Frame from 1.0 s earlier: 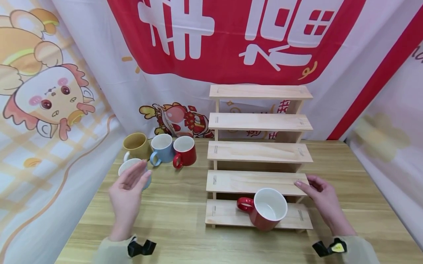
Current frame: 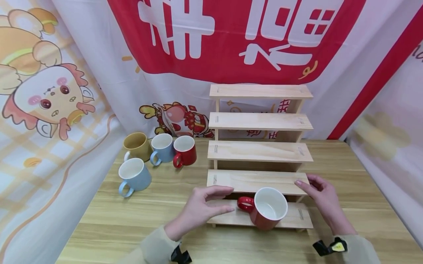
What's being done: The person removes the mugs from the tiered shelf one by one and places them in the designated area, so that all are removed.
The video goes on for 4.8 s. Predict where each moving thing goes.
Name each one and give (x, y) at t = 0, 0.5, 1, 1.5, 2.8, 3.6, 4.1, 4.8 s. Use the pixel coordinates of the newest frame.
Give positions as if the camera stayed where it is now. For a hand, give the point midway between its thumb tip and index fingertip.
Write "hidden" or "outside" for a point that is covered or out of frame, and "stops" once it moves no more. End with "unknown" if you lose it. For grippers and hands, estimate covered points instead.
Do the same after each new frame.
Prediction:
red mug with white interior: (268, 209) (268, 209) (268, 209) (269, 211) (230, 189) (184, 169) (170, 173) (158, 173)
left hand: (230, 198) (242, 202) (248, 201) (248, 205) (207, 191) (167, 178) (156, 180) (146, 181)

